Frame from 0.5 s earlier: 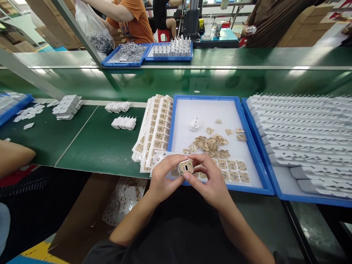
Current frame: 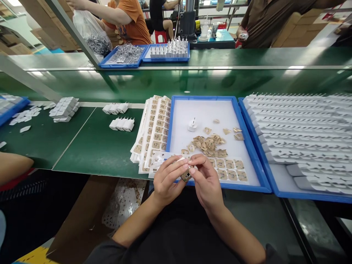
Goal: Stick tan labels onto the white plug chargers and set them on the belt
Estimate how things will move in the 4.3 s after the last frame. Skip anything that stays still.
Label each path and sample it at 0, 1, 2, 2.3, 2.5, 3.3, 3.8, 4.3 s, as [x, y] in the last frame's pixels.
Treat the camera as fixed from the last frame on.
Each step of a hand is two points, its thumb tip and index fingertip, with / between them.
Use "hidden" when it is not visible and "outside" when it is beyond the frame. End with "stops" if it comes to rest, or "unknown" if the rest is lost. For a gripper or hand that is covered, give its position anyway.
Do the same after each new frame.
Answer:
white plug charger: [186, 172] [178, 170] [179, 175] [179, 176] [181, 173] [175, 169] [141, 144] [118, 106]
tan label piece: [186, 176] [178, 173] [180, 178] [180, 179] [183, 174] [178, 177] [219, 143] hidden
left hand: [188, 172]/[190, 166] [184, 174]/[181, 161] [183, 176]/[184, 168] [180, 175]/[183, 168] [180, 175]/[183, 168] [178, 172]/[177, 160] [147, 148]/[142, 139] [123, 112]/[116, 105]
right hand: [190, 167]/[190, 166] [188, 173]/[185, 175] [185, 169]/[183, 168] [182, 171]/[181, 168] [177, 174]/[179, 167] [186, 183]/[182, 185] [220, 145]/[219, 141] [219, 148]/[217, 147]

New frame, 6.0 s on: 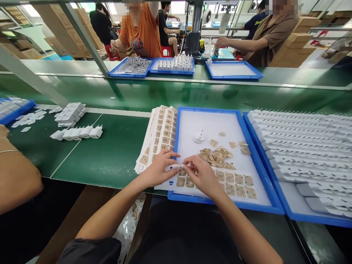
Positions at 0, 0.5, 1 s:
tan label piece: [183, 172] [184, 170] [209, 175]
left hand: [179, 170]/[181, 169] [183, 167]/[181, 171] [188, 155]/[191, 140]
right hand: [186, 166]/[183, 165] [187, 169]/[183, 171] [214, 173]/[213, 175]

